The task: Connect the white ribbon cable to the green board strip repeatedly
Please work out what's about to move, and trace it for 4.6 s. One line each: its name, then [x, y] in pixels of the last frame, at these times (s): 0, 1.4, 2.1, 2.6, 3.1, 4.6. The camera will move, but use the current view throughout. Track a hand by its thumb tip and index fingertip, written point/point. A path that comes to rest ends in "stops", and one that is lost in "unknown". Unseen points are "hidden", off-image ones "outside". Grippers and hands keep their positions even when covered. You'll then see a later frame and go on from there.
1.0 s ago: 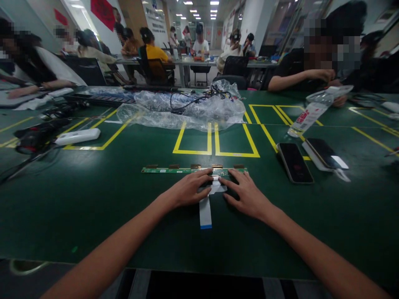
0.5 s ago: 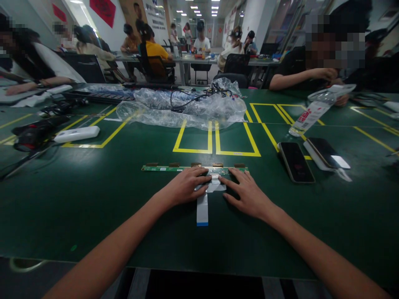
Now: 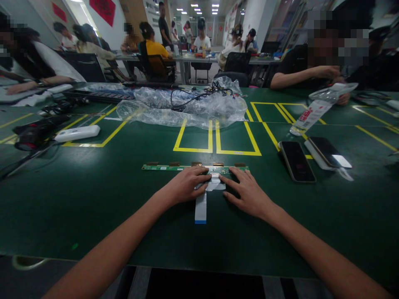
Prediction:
long green circuit board strip: [195, 167] [196, 170] [194, 168] [195, 170] [194, 168] [53, 188]
white ribbon cable with blue tip: [202, 195] [203, 197] [201, 196] [202, 196] [202, 195] [87, 188]
left hand: [207, 186]/[213, 176] [207, 189]/[214, 178] [205, 187]/[212, 178] [207, 189]/[212, 179] [208, 183]/[212, 176] [81, 188]/[69, 177]
right hand: [226, 193]/[220, 175] [224, 193]/[219, 177] [225, 192]/[219, 176] [224, 192]/[219, 177] [224, 191]/[219, 176] [229, 195]/[220, 184]

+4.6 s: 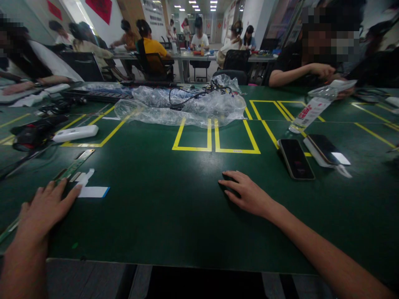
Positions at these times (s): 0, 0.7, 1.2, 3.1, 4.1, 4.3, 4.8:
long green circuit board strip: [51, 188] [53, 189] [53, 189] [52, 192] [176, 167] [176, 167] [187, 167]
white ribbon cable with blue tip: [85, 188] [107, 192] [173, 188] [207, 190] stops
left hand: [79, 187]/[68, 177] [104, 188]/[108, 178] [176, 185]/[181, 171] [115, 157]/[100, 161] [200, 183]/[206, 169] [197, 180]/[199, 166] [207, 188]/[209, 169]

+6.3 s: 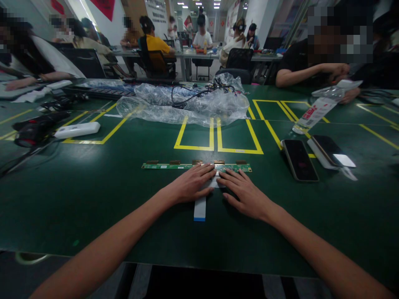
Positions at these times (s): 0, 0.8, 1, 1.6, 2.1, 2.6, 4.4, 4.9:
long green circuit board strip: [196, 166] [199, 166] [199, 166] [199, 167] [200, 169] [199, 167] [88, 184] hidden
white ribbon cable with blue tip: [202, 194] [203, 194] [203, 195] [205, 195] [205, 194] [205, 194] [117, 183] hidden
left hand: [213, 190]/[217, 171] [208, 185]/[213, 174] [208, 186]/[213, 174] [209, 189]/[214, 175] [211, 189]/[214, 175] [209, 185]/[214, 174] [120, 176]/[118, 168] unknown
right hand: [224, 196]/[215, 179] [228, 191]/[221, 175] [228, 191]/[221, 175] [229, 187]/[220, 175] [227, 189]/[221, 174] [227, 188]/[221, 174] [233, 188]/[224, 177] [232, 188]/[224, 180]

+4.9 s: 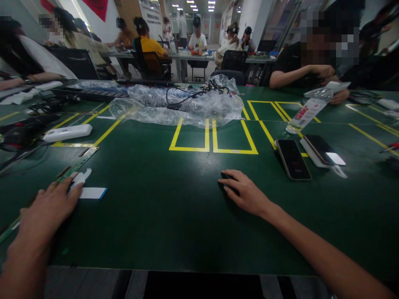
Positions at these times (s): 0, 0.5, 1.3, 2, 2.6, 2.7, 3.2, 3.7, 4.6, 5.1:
long green circuit board strip: hidden hidden [51, 187] [51, 187] [51, 187] [51, 187] [51, 187] [51, 187] [51, 187] [57, 198]

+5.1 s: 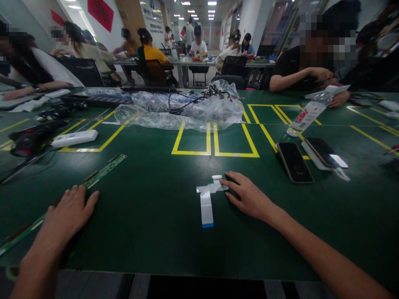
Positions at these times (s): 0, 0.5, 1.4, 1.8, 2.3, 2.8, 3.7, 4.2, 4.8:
long green circuit board strip: [66, 202] [168, 177] [196, 171] [194, 171] [194, 171] [194, 172] [194, 172] [194, 171] [190, 176]
left hand: [103, 197]/[100, 185] [185, 189]/[187, 172] [211, 189]/[213, 172] [209, 192]/[213, 179] [208, 193]/[212, 178] [208, 194]/[212, 178] [208, 192]/[212, 177] stops

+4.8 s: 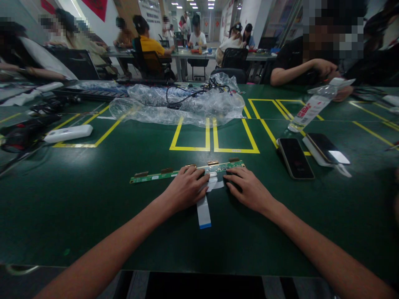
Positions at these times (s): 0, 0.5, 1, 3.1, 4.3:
long green circuit board strip: [188, 172] [186, 175] [175, 181] [26, 186] [26, 186]

